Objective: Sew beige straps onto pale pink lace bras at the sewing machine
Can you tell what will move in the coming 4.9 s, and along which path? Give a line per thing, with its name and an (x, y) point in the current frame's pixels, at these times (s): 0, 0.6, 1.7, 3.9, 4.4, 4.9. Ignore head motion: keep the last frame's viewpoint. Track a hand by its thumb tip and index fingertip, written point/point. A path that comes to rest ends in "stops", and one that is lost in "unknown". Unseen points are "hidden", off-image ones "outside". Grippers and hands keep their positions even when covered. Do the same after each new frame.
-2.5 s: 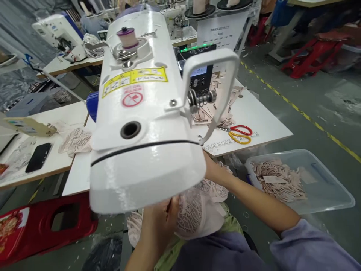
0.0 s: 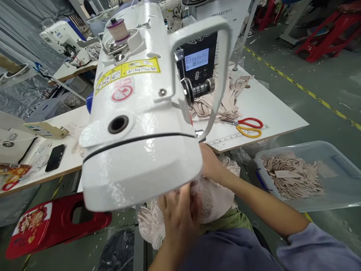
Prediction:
pale pink lace bra: (208, 199) (198, 201) (212, 210) hidden hidden (177, 211)
left hand: (194, 194)/(189, 179) (185, 188)/(174, 177) (176, 204)/(174, 195) unknown
right hand: (186, 155)/(185, 156) (192, 179)/(196, 173) (199, 182)/(195, 177) unknown

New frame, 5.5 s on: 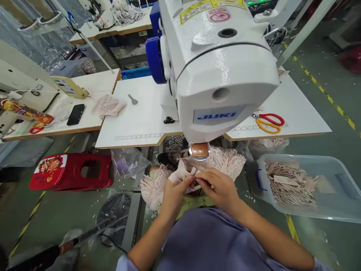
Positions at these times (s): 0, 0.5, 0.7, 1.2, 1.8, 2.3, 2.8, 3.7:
pale pink lace bra: (185, 173) (189, 172) (188, 172) (191, 170) (194, 169) (197, 169) (195, 169) (197, 159)
left hand: (193, 175)/(192, 180) (202, 181)/(202, 183) (204, 182)/(204, 186) (200, 180)/(200, 179) (202, 177)/(201, 181) (206, 176)/(203, 182) (206, 170)/(204, 169) (194, 170)/(200, 158)
right hand: (200, 179)/(194, 178) (205, 179)/(205, 183) (208, 182)/(205, 187) (205, 181)/(205, 183) (209, 178)/(211, 177) (207, 177)/(209, 181) (208, 172)/(210, 178) (209, 150)/(218, 152)

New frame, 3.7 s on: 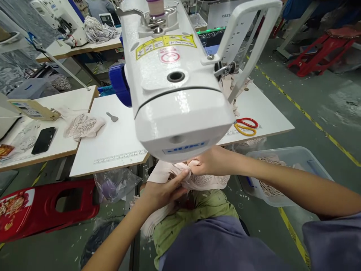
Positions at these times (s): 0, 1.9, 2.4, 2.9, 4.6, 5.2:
pale pink lace bra: (183, 176) (192, 178) (200, 180) (196, 174) (193, 192) (196, 186)
left hand: (183, 187)/(187, 173) (188, 179)/(183, 163) (187, 180)/(181, 163) (185, 181)/(180, 161) (184, 188)/(187, 191) (186, 184)/(184, 196)

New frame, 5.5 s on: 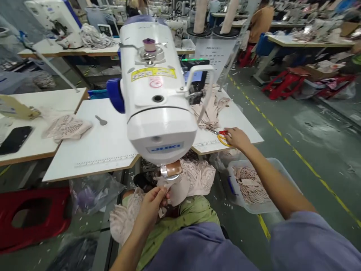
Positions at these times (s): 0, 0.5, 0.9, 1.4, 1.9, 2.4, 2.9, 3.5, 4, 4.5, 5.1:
pale pink lace bra: (179, 188) (170, 188) (169, 189) (167, 189) (164, 191) (160, 190) (160, 194) (170, 191) (180, 203) (173, 179) (175, 180)
red and yellow scissors: (223, 137) (226, 151) (196, 201) (191, 202) (202, 202) (187, 200) (201, 197) (219, 130) stops
left hand: (168, 186)/(167, 196) (166, 184)/(166, 191) (167, 185)/(168, 194) (167, 187)/(168, 196) (160, 189)/(162, 195) (162, 187)/(161, 196) (158, 189)/(157, 200) (175, 201)/(176, 206) (166, 224)/(186, 193) (182, 195)/(173, 171) (175, 184)/(171, 169)
right hand: (226, 134)/(224, 130) (223, 156)/(225, 153) (197, 207)/(191, 195) (193, 206)/(186, 196) (201, 209)/(194, 197) (185, 210)/(179, 195) (194, 203)/(189, 195) (188, 192)/(182, 190) (189, 189)/(190, 196) (177, 163)/(178, 160) unknown

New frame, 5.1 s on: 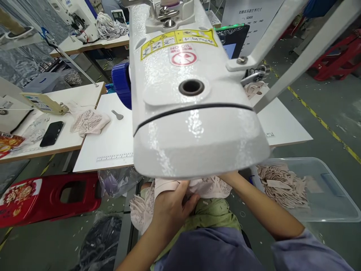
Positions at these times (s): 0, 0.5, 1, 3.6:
left hand: (195, 192)/(190, 174) (195, 193)/(190, 175) (191, 194)/(187, 176) (183, 203)/(178, 189)

